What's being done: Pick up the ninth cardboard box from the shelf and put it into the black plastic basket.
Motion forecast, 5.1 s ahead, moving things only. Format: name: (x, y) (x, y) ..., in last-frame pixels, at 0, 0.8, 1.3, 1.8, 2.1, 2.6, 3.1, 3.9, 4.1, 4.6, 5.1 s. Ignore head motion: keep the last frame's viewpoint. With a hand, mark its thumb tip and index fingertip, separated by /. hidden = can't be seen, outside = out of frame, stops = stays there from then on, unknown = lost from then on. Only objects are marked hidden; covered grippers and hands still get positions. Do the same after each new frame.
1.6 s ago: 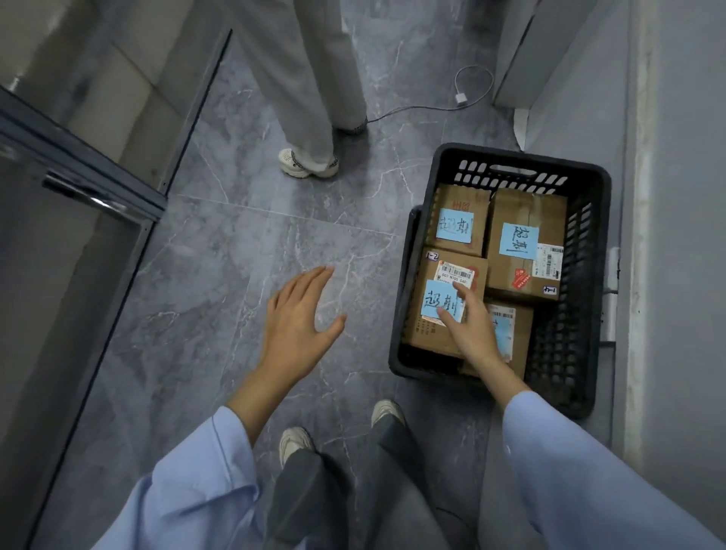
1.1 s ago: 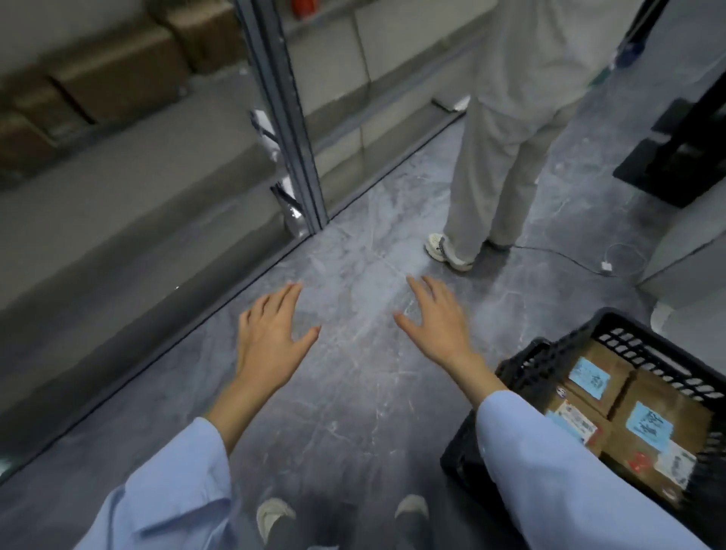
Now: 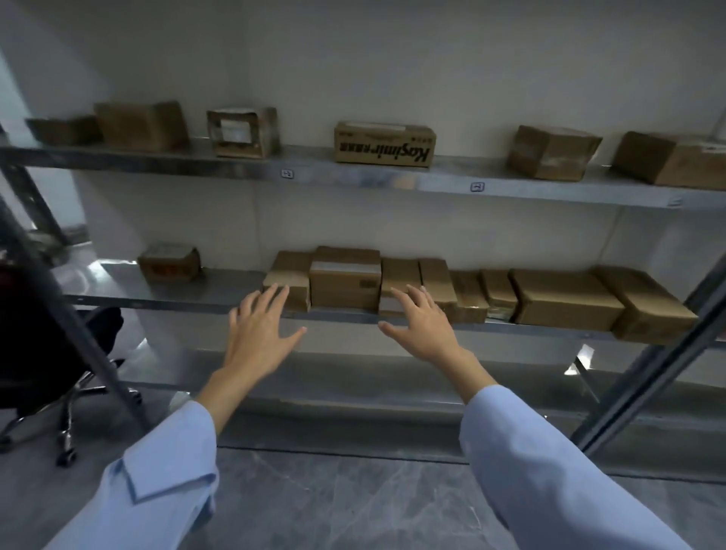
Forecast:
small cardboard box with white shipping label: (288, 278) (288, 278) (288, 278) (282, 274) (273, 275) (274, 275) (271, 256) (272, 252) stops
left hand: (304, 322)/(283, 283) (266, 280)/(249, 253) (269, 289)/(263, 263) (268, 294)/(265, 269) (260, 288)/(254, 266) (262, 287)/(256, 266) (259, 271)/(249, 248) (259, 263)/(252, 238) (256, 261)/(250, 244) (256, 258)/(247, 238) (250, 253)/(247, 243)
right hand: (381, 320)/(394, 286) (300, 281)/(310, 258) (288, 293)/(303, 277) (285, 295)/(296, 277) (277, 288)/(289, 273) (275, 285)/(291, 270) (272, 272)/(292, 249) (270, 260)/(294, 239) (272, 261)/(295, 248) (257, 253)/(288, 236) (262, 259)/(297, 242)

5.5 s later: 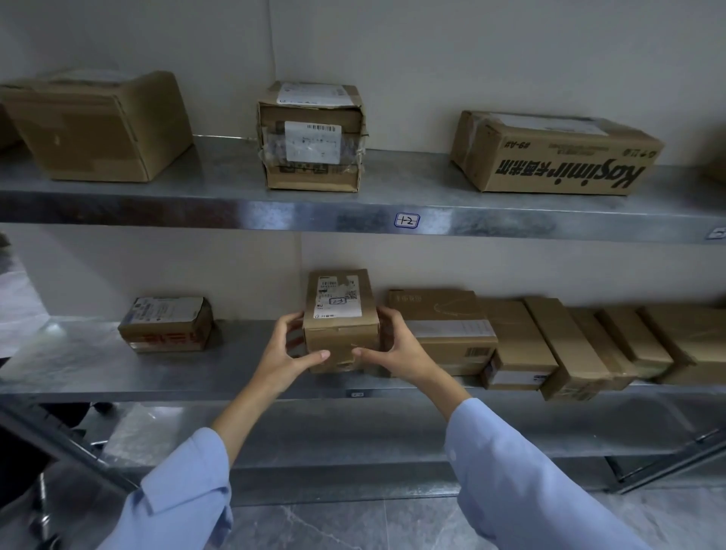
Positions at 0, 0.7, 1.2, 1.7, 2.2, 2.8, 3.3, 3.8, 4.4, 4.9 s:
small cardboard box with white shipping label: (341, 318) (337, 338) stops
cardboard box with white tape and blue note: (442, 332) (442, 332) (442, 332) (442, 332) (442, 332) (437, 328) (439, 324) (446, 303) (452, 301) (453, 294)
left hand: (332, 355)/(309, 316) (325, 381)/(311, 334) (329, 379)/(313, 338) (332, 360)/(320, 322) (393, 349)/(373, 313) (405, 348)/(382, 312) (410, 345)/(384, 307) (416, 328)/(391, 292) (420, 325)/(388, 276) (423, 320)/(394, 286)
right hand: (354, 356)/(375, 313) (355, 379)/(368, 331) (358, 378)/(370, 337) (355, 349)/(368, 319) (444, 347)/(466, 306) (458, 352)/(469, 311) (461, 349)/(472, 307) (473, 319)/(489, 285) (473, 331)/(504, 277) (480, 320)/(504, 287)

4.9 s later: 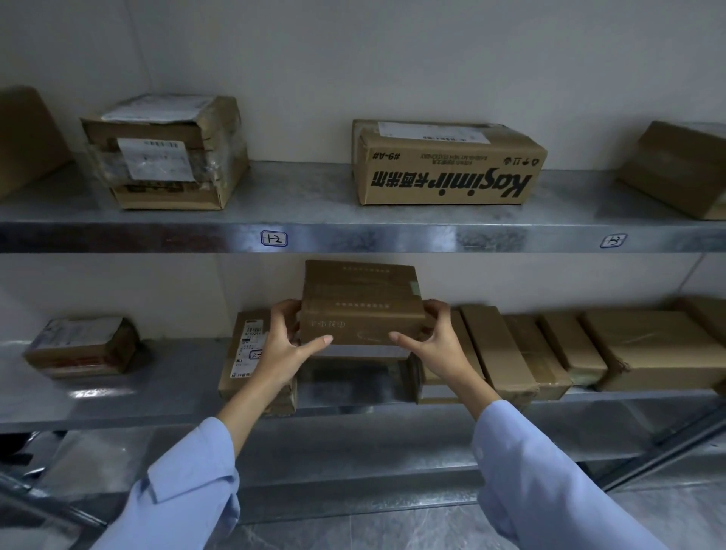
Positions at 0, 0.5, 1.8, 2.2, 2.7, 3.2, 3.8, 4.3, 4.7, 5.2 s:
cardboard box with white tape and blue note: (361, 310) (362, 314) (364, 331) (361, 337) (354, 339) (353, 335) (345, 320) (341, 320) (344, 327) (418, 340)
left hand: (330, 338)/(303, 303) (324, 336)/(302, 302) (312, 363)/(305, 315) (307, 371)/(297, 302) (302, 370)/(302, 313) (306, 381)/(305, 320) (310, 379)/(300, 317) (316, 378)/(299, 319) (314, 381)/(300, 322) (380, 392)/(368, 325)
right hand: (391, 336)/(422, 300) (396, 340)/(419, 305) (394, 349)/(420, 305) (395, 357)/(415, 304) (392, 350)/(415, 301) (397, 344)/(423, 293) (392, 340)/(399, 300) (389, 339)/(391, 314) (377, 356)/(397, 318) (451, 381)/(472, 343)

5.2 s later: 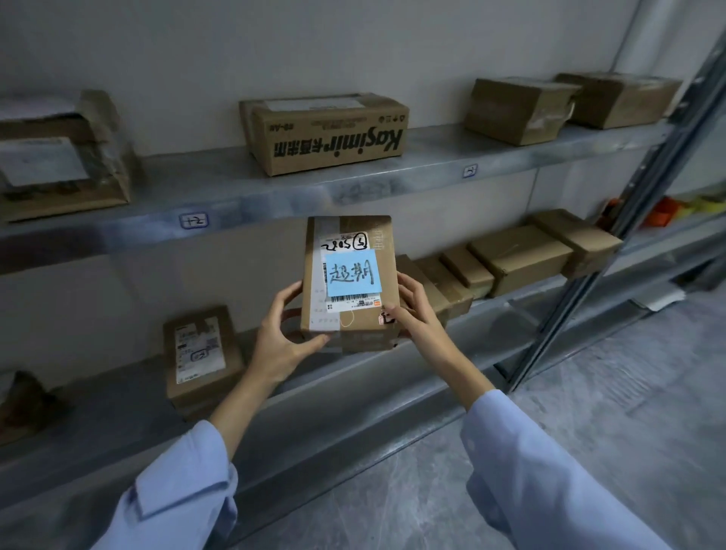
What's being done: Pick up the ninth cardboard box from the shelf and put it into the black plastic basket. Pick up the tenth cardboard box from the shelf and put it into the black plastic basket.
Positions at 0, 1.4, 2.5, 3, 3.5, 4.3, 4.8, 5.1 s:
cardboard box with white tape and blue note: (351, 281) outside outside outside outside outside hidden hidden
left hand: (331, 336)/(305, 284) outside outside outside outside outside outside outside
right hand: (385, 303)/(393, 273) outside outside outside outside outside outside outside

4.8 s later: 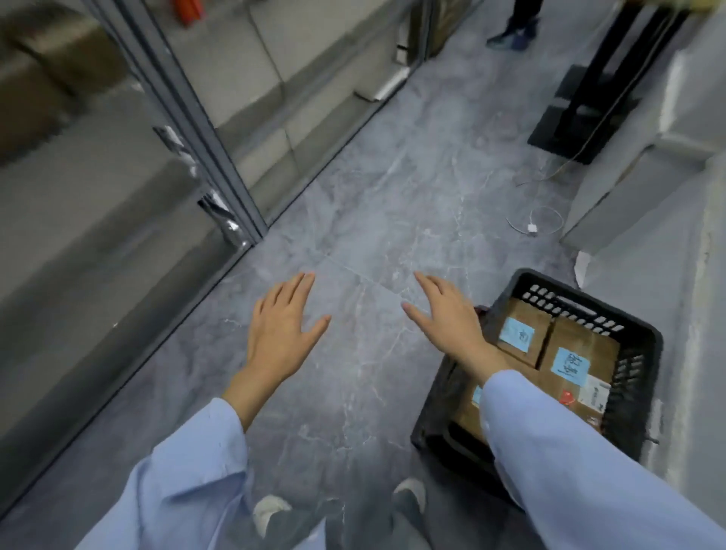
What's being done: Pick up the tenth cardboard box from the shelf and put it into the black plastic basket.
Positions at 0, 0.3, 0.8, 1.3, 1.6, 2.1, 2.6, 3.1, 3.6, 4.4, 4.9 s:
left hand: (331, 312)/(310, 271) (78, 296)/(31, 252) outside outside outside outside outside outside outside outside outside
right hand: (404, 300)/(420, 268) (195, 254)/(209, 208) outside outside outside outside outside outside outside outside outside

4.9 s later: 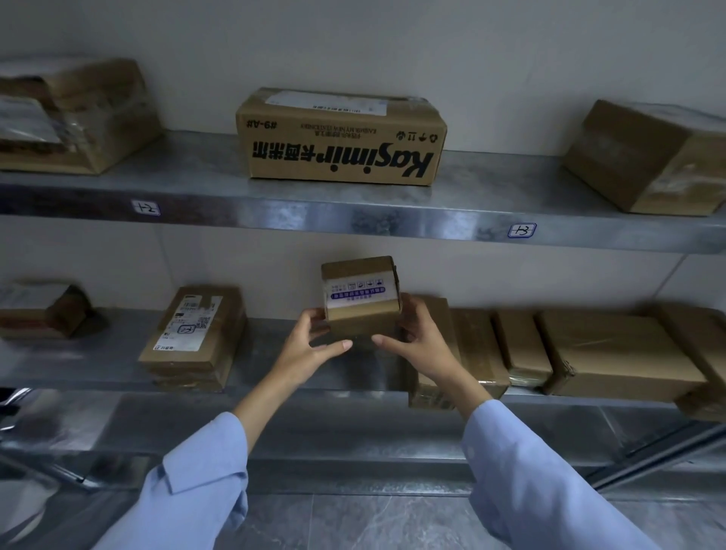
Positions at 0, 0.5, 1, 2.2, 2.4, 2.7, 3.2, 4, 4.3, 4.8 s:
small cardboard box with purple-printed label: (362, 302) (371, 320) (368, 334) (364, 338) stops
narrow plain cardboard box: (433, 349) (433, 349) (433, 349) (433, 349) (433, 349) (433, 347) (432, 346) (443, 324) (446, 313) (447, 318)
left hand: (353, 344)/(332, 314) (361, 355)/(339, 313) (354, 371)/(336, 321) (374, 359)/(364, 321) (408, 372)/(395, 329) (434, 383)/(413, 334) (437, 384)/(416, 333) (446, 367)/(427, 314) (447, 369)/(425, 304) (449, 359)/(427, 300)
right hand: (369, 339)/(394, 300) (381, 360)/(407, 302) (379, 372)/(397, 321) (398, 365)/(423, 319) (426, 379)/(452, 326) (446, 403)/(458, 339) (444, 393)/(452, 340) (451, 365)/(466, 322) (448, 369)/(474, 300) (454, 356)/(476, 305)

